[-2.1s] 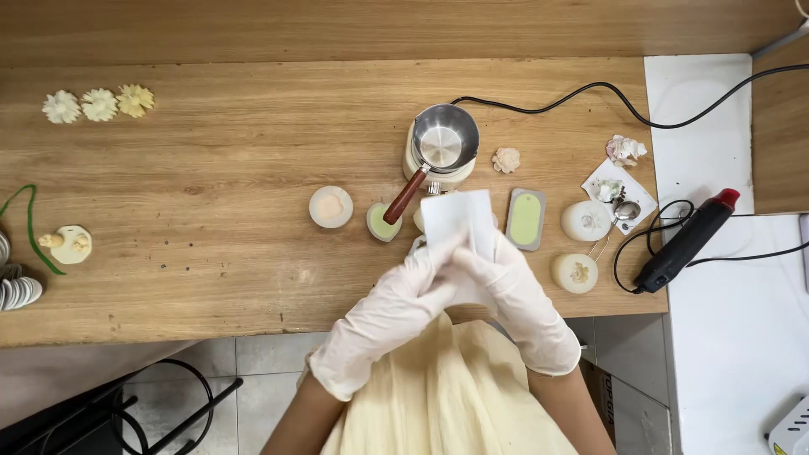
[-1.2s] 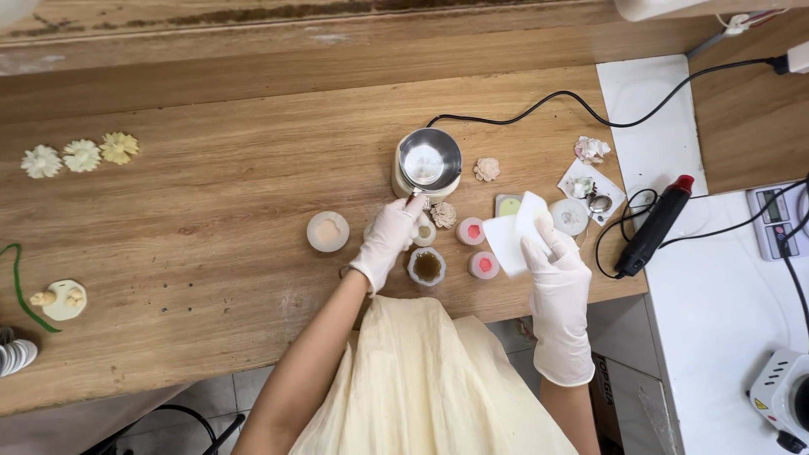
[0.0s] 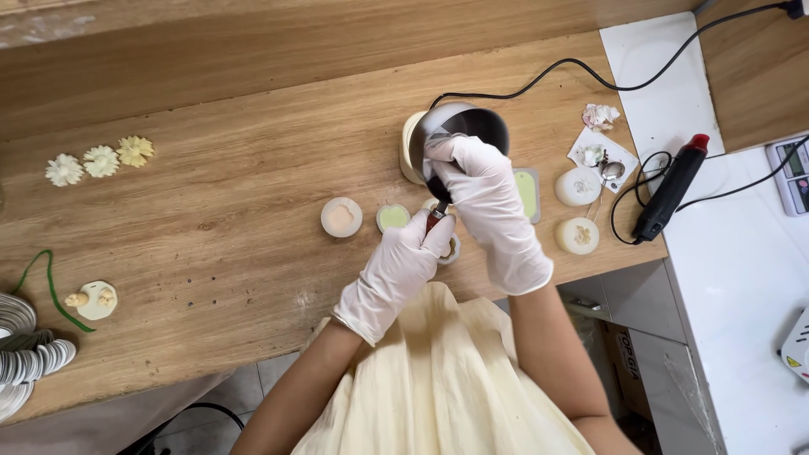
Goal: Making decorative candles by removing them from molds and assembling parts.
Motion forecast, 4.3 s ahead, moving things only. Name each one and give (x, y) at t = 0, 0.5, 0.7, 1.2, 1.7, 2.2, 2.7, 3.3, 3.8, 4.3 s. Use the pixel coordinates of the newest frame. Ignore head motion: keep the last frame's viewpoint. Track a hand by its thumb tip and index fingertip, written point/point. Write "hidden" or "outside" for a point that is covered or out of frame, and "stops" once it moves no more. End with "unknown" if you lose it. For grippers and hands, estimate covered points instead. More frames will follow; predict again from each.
white paper tissue: (437, 142) (442, 147) (459, 142) (452, 192) (474, 186) (495, 161) (462, 179) (457, 198) (456, 192) (471, 202)
small steel saucepan with wooden handle: (463, 149) (451, 170) (444, 164) (456, 161) (460, 180) (432, 180) (448, 186) (448, 201) (443, 206) (453, 210)
left hand: (444, 226)/(452, 216) (444, 233)/(438, 249) (436, 229)/(422, 234) (451, 237)/(432, 243) (449, 251)/(441, 240) (424, 237)/(421, 267) (425, 261)/(438, 245) (435, 275)/(442, 261) (422, 277)/(436, 259) (448, 267)/(427, 268)
right hand: (432, 163)/(429, 155) (451, 197)/(430, 164) (448, 183)/(439, 148) (444, 221)/(440, 200) (489, 196)/(483, 177) (510, 195)/(514, 179) (450, 197)/(450, 194) (450, 223)/(445, 220) (455, 204)/(454, 202) (461, 219)/(461, 216)

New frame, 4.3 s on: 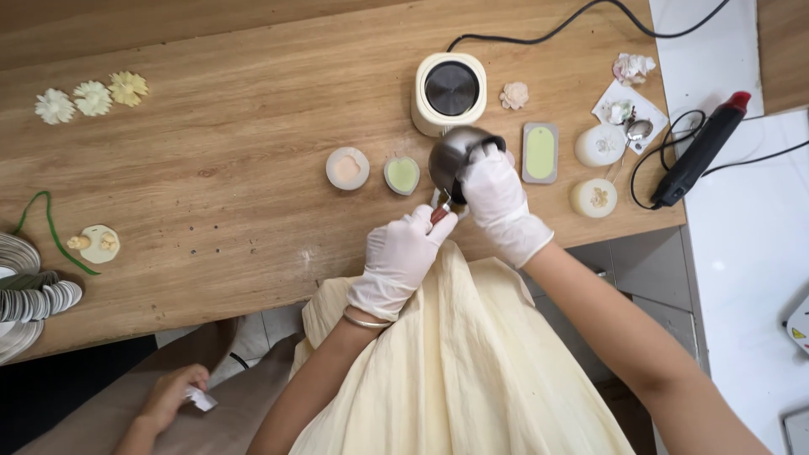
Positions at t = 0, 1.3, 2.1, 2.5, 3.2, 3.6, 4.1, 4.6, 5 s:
white paper tissue: (480, 154) (455, 153) (444, 167) (461, 185) (479, 185) (556, 188) (535, 145) (438, 149) (461, 133)
small steel saucepan with wooden handle: (464, 162) (449, 174) (448, 186) (455, 174) (472, 158) (452, 138) (475, 134) (438, 169) (366, 157)
left hand: (453, 223)/(430, 224) (428, 236)/(437, 226) (439, 232)/(428, 243) (442, 227)/(418, 232) (457, 213)/(440, 216) (432, 205)/(449, 208) (462, 205)/(463, 211) (441, 223)/(427, 229) (378, 212)/(369, 223)
right hand: (468, 173)/(468, 169) (444, 174)/(441, 168) (435, 202)/(437, 188) (446, 196)/(447, 192) (483, 197)/(500, 198) (579, 176)/(559, 157) (542, 146)/(545, 136) (432, 177)/(426, 169) (463, 137)/(462, 129)

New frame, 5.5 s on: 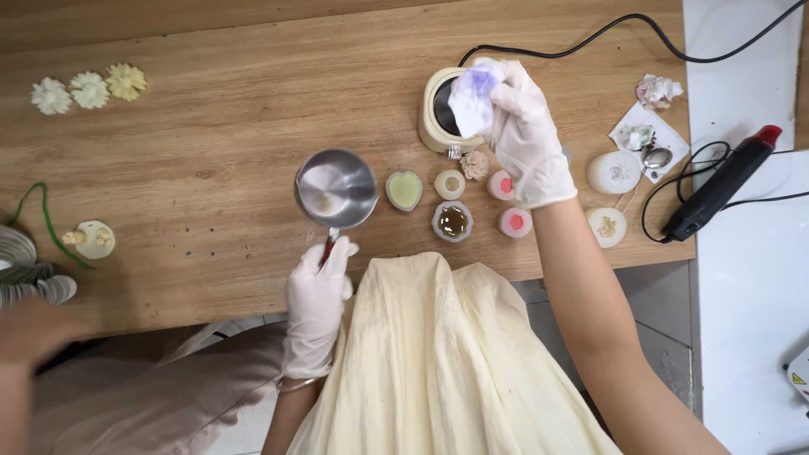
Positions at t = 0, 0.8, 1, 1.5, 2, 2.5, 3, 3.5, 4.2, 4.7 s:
white paper tissue: (474, 99) (423, 202) (415, 199) (439, 105) (435, 127) (446, 124) (392, 198) (442, 206) (546, 222) (635, 237)
small steel saucepan with wooden handle: (336, 188) (352, 106) (347, 117) (295, 174) (288, 189) (309, 183) (376, 183) (428, 227) (540, 209) (472, 108)
left hand: (343, 243)/(350, 251) (416, 187)/(397, 195) (402, 191)/(391, 203) (346, 236)/(339, 244) (332, 252)/(325, 258) (340, 254)/(326, 265) (366, 247)/(354, 252) (401, 281)/(408, 269) (530, 268)/(503, 276) (485, 162)/(480, 181)
right hand: (493, 88)/(484, 69) (428, 194)/(430, 187) (411, 223)/(411, 196) (443, 99)/(443, 105) (432, 131)/(432, 131) (445, 122)/(447, 118) (399, 210)/(401, 201) (430, 228)/(431, 222) (515, 216)/(516, 212) (636, 232)/(643, 226)

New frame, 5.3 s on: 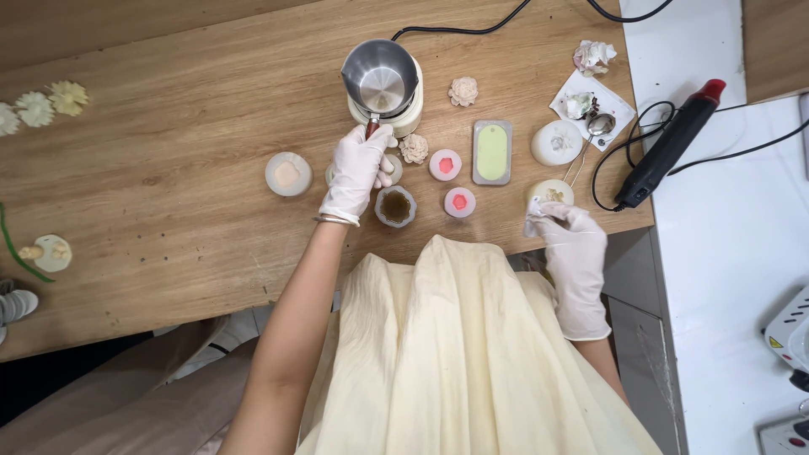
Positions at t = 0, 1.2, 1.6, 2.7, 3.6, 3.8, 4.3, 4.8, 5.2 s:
white paper tissue: (536, 217) hidden hidden hidden (496, 208) stops
round translucent silicone mold: (445, 166) (445, 166) (445, 166) (449, 164) (473, 159) (472, 167) (468, 172) (473, 172) (475, 172)
small pink flower candle: (446, 166) (446, 166) (446, 166) (451, 164) (475, 160) (476, 171) stops
left hand: (388, 128)/(391, 140) (406, 219)/(401, 204) (401, 219)/(398, 205) (411, 214)/(399, 193) (460, 148)/(464, 132) (474, 158)/(468, 137) (462, 169)/(450, 147) (458, 159)/(455, 150) (457, 158)/(456, 150)
right hand: (538, 217)/(544, 206) (464, 225)/(468, 185) (462, 214)/(466, 171) (436, 180)/(449, 144) (496, 141)/(497, 113) (487, 153)/(475, 146) (482, 169)/(483, 159) (493, 161)/(485, 153) (500, 157)/(491, 155)

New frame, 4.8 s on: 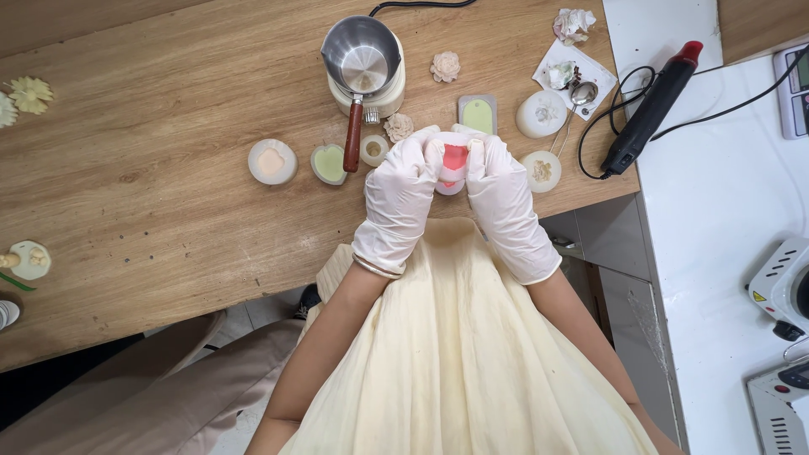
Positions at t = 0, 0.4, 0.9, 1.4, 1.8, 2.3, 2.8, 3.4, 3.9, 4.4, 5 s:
round translucent silicone mold: (453, 157) (455, 157) (459, 156) (456, 153) (443, 145) (447, 144) (451, 140) (449, 142) (450, 145) (442, 146) (433, 150)
small pink flower candle: (455, 157) (456, 157) (460, 156) (458, 154) (447, 146) (447, 143) (451, 140) (449, 141) (450, 144) (443, 146) (434, 152)
left hand: (436, 145)/(432, 136) (434, 143)/(433, 135) (437, 143)/(434, 135) (461, 158)/(440, 121) (443, 146)/(430, 132) (433, 133)/(419, 141) (427, 127)/(421, 129) (427, 130)/(422, 125) (426, 132)/(426, 118) (420, 142)/(416, 117) (411, 144)/(411, 115)
right hand: (472, 145)/(464, 137) (479, 140)/(469, 138) (486, 138)/(473, 147) (475, 139)/(469, 119) (497, 122)/(490, 98) (463, 140)/(456, 126) (482, 131)/(466, 135) (480, 126)/(466, 132) (478, 123)/(460, 130) (468, 120)/(455, 112) (448, 146)/(455, 140)

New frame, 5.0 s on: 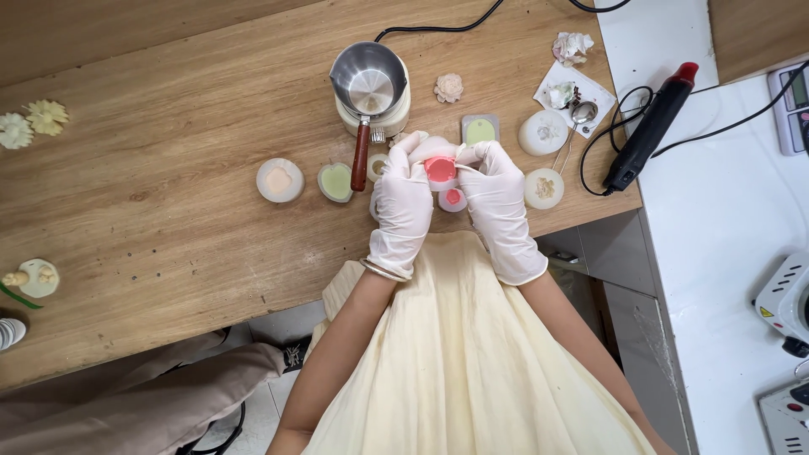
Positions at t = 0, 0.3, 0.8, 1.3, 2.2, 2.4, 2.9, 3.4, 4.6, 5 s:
round translucent silicone mold: (439, 168) (438, 171) (437, 176) (448, 180) (454, 179) (448, 175) (441, 167) (447, 157) outside (780, 155)
small pink flower candle: (440, 169) (439, 174) (437, 178) (448, 180) (461, 177) (465, 206) (423, 227) (423, 227) hidden hidden
left hand: (417, 162)/(417, 135) (415, 168)/(419, 141) (415, 166)/(403, 140) (432, 170)/(420, 146) (440, 176)/(433, 151) (441, 172)/(434, 152) (441, 161)/(431, 145) (439, 152)/(427, 135) outside/(806, 171) (785, 154)/(780, 151)
right hand: (453, 164)/(460, 158) (457, 162)/(467, 154) (455, 183)/(472, 164) (467, 174)/(481, 163) (480, 167)/(471, 162) (474, 171)/(469, 165) (486, 160)/(475, 159) (503, 154)/(494, 156) outside outside

